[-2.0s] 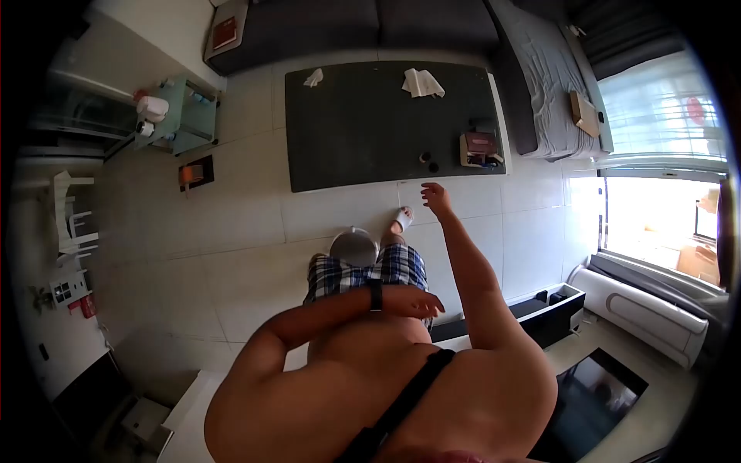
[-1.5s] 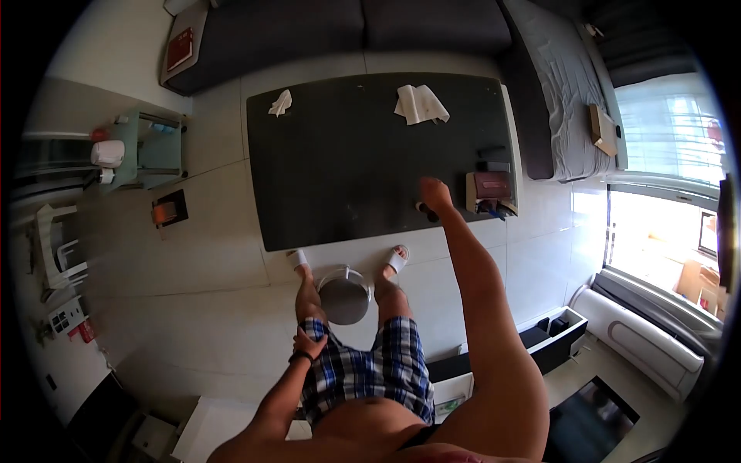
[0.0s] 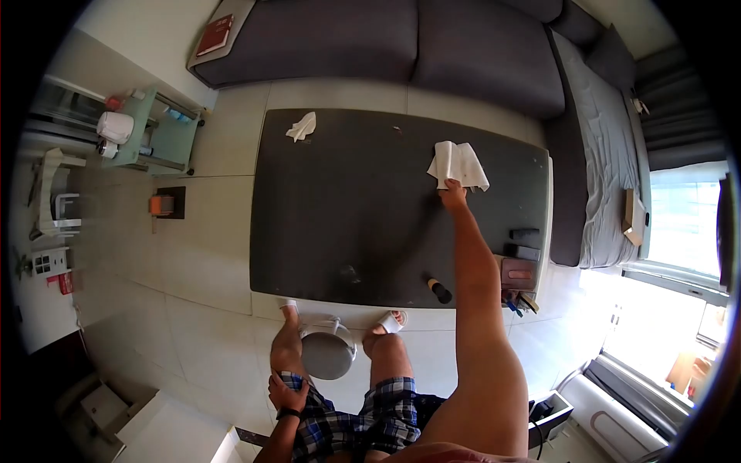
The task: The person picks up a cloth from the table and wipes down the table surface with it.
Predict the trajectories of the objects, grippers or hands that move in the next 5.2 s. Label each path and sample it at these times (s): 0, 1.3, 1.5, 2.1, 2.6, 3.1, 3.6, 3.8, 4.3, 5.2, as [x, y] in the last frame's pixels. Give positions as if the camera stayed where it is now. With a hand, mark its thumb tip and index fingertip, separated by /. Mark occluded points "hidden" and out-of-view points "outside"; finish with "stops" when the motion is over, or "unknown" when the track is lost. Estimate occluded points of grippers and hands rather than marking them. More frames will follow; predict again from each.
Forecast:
white cloth: [457, 166] [608, 409] outside outside [359, 421] [368, 344] [349, 344] [311, 462] hidden hidden

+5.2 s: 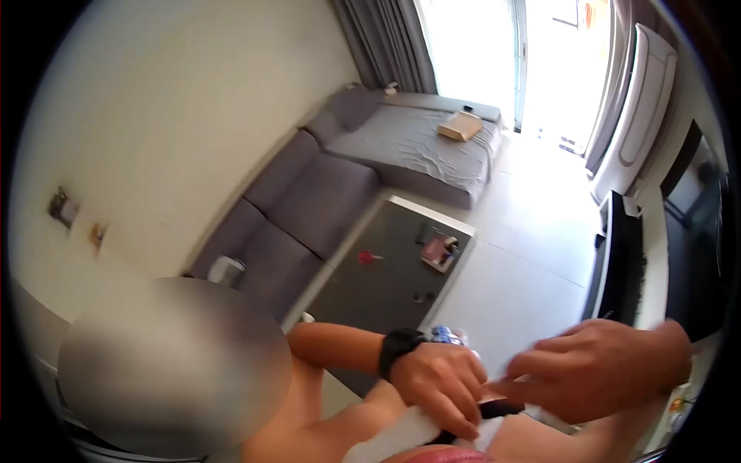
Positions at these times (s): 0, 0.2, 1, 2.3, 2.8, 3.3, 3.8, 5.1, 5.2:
white cloth: [405, 433] [361, 454] [507, 374] [412, 344] [291, 305] [365, 314] [363, 335] [390, 302] [388, 304]
left hand: [455, 433]/[469, 431] [443, 411]/[442, 407] [566, 376]/[566, 367] [453, 328]/[457, 320] [292, 300]/[294, 288] [372, 324]/[359, 318] [361, 344]/[355, 339] [395, 313]/[398, 306] [392, 313]/[392, 303]
right hand: [525, 412]/[489, 389] [431, 448]/[384, 437] [465, 396]/[429, 384] [451, 356]/[420, 351] [358, 293]/[342, 293] [371, 322]/[362, 311] [383, 335]/[377, 324] [401, 338]/[397, 340] [403, 340]/[398, 341]

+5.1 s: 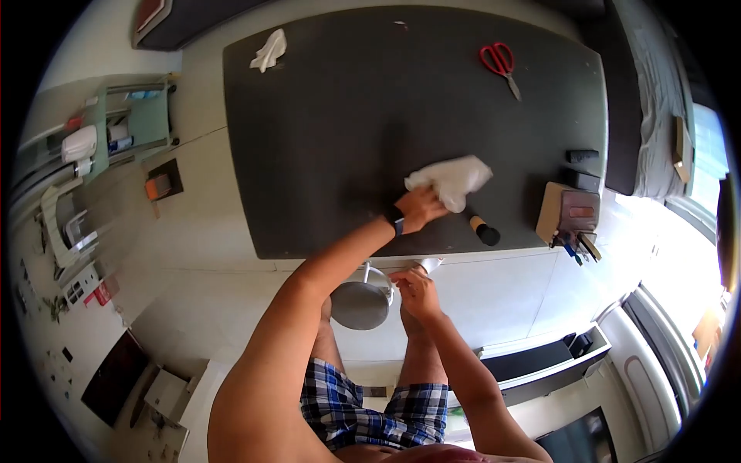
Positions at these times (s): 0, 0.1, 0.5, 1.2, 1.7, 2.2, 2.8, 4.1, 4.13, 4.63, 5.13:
white cloth: [452, 181] [445, 178] [432, 144] [321, 152] [440, 132] [474, 160] [273, 94] [365, 152] [365, 152] [381, 111] [294, 208]
left hand: [438, 207]/[455, 206] [433, 196]/[454, 188] [422, 158]/[439, 154] [332, 181]/[325, 168] [419, 131]/[423, 120] [466, 177]/[471, 176] [281, 117]/[278, 104] [371, 245]/[385, 219] [364, 250]/[376, 225] [300, 337]/[293, 323] [310, 343]/[289, 324]
right hand: [404, 282]/[395, 276] [403, 288]/[394, 282] [406, 290]/[394, 283] [412, 294]/[405, 287] [435, 316]/[430, 310] [448, 328]/[443, 321] [427, 328]/[419, 322] [408, 237]/[406, 221] [399, 228]/[397, 210] [405, 135]/[389, 112] [328, 226]/[306, 216]

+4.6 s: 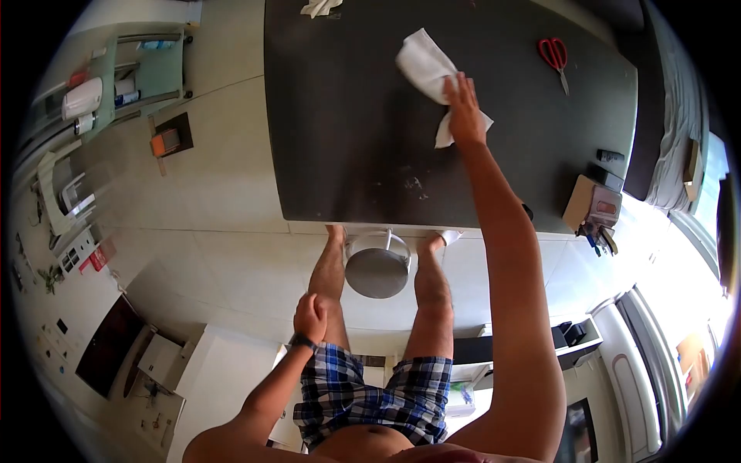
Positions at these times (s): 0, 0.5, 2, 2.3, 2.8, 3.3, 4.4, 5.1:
white cloth: [435, 78] [332, 166] [529, 43] [388, 78] [448, 12] [361, 98] [517, 94] [514, 99]
left hand: [321, 305]/[315, 290] [333, 312]/[311, 291] [372, 172]/[319, 131] [371, 173]/[318, 133] unknown
right hand: [457, 105]/[445, 80] [364, 188]/[343, 176] [514, 67]/[507, 46] [409, 120]/[402, 98] [439, 43]/[436, 16] [407, 106]/[385, 92] [500, 126]/[511, 104] [514, 115]/[518, 99]

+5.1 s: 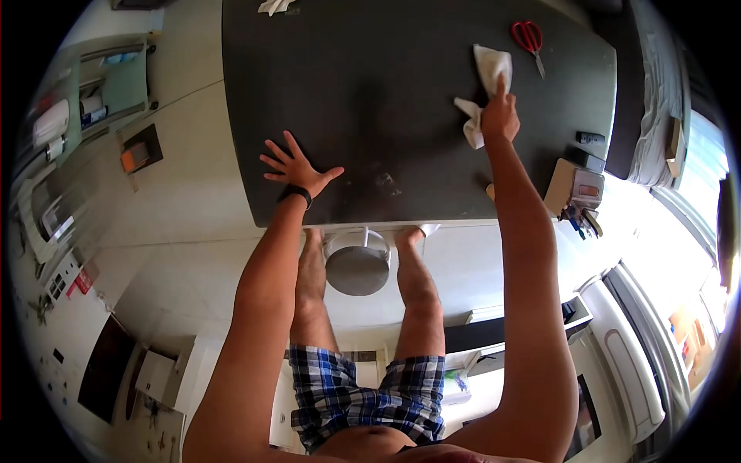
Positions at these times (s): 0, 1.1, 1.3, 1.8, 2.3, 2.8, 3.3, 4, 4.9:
white cloth: [487, 84] [441, 101] [346, 166] [431, 13] [336, 106] [381, 129] [442, 66] [353, 154] [362, 135]
right hand: [488, 101]/[492, 84] [418, 119]/[435, 110] [364, 195]/[354, 180] [413, 34]/[421, 17] [378, 111]/[363, 107] [377, 171]/[379, 152] [452, 109]/[445, 95] [392, 157]/[380, 147] [412, 147]/[390, 139]

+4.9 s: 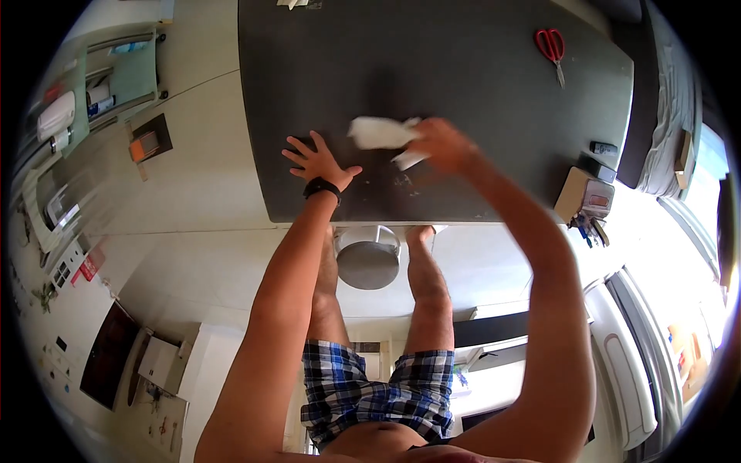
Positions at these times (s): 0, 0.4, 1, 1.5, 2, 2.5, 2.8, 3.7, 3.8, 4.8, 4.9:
white cloth: [383, 135] [526, 46] [401, 155] [508, 92] [403, 141] [472, 97] [400, 188] [447, 127] [442, 124] [470, 50] [500, 45]
right hand: [432, 150]/[411, 141] [506, 67]/[518, 56] [427, 173]/[419, 168] [476, 110]/[504, 94] [443, 161]/[429, 150] [456, 139]/[462, 121] [432, 194]/[426, 188] [447, 164]/[446, 148] [458, 151]/[450, 137] [486, 73]/[469, 60] [503, 70]/[495, 50]

